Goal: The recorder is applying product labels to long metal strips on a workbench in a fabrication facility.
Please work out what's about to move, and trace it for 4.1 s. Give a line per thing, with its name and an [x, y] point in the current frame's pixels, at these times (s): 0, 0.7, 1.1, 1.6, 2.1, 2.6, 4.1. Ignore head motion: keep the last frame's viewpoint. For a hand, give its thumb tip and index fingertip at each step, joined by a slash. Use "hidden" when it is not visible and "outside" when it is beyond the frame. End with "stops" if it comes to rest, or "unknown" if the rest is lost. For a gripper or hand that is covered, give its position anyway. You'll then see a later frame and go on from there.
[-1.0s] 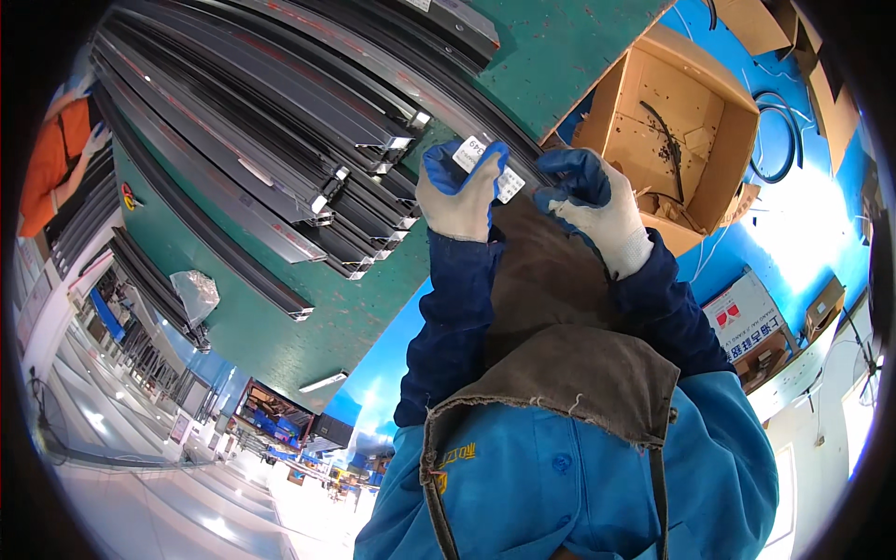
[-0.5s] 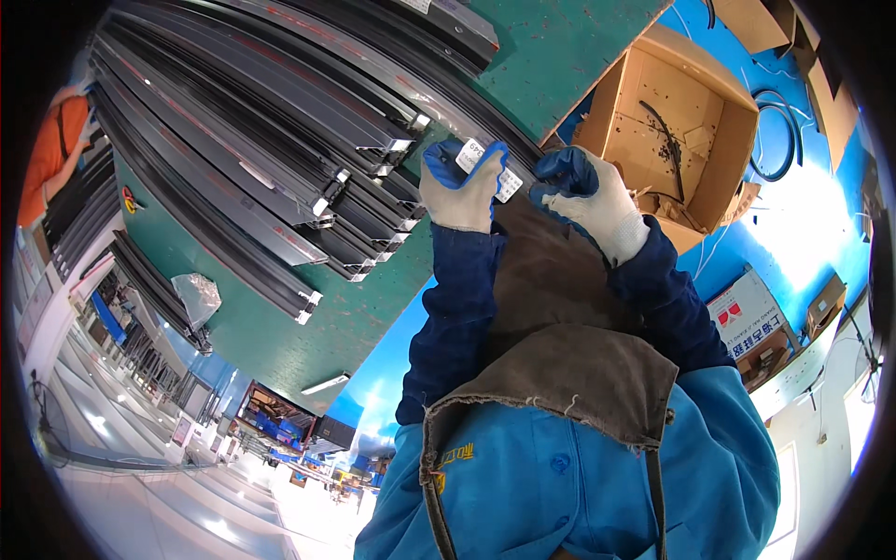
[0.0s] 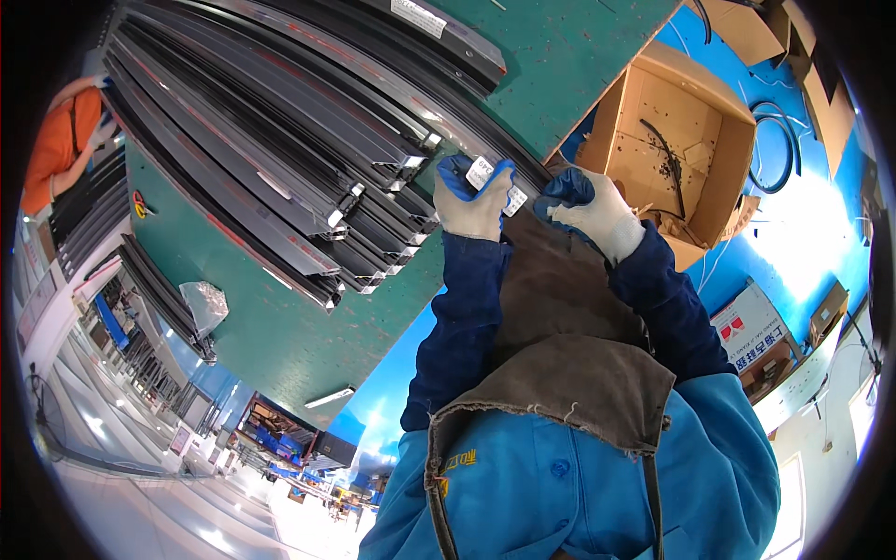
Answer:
long dark metal strip with white label: [431, 109] [432, 105] [421, 100] [420, 99] [424, 104] [421, 106] [401, 73]
left hand: [504, 172]/[472, 171] [520, 188]/[482, 170] [507, 175]/[480, 167] [496, 181]/[483, 176] [513, 206]/[507, 205] [508, 206]/[513, 207] [546, 184]/[504, 163]
right hand: [548, 213]/[557, 205] [548, 199]/[555, 182] [552, 209]/[556, 190] [513, 156]/[523, 144] [540, 188]/[546, 167] [462, 133]/[477, 106] [553, 205]/[557, 168]

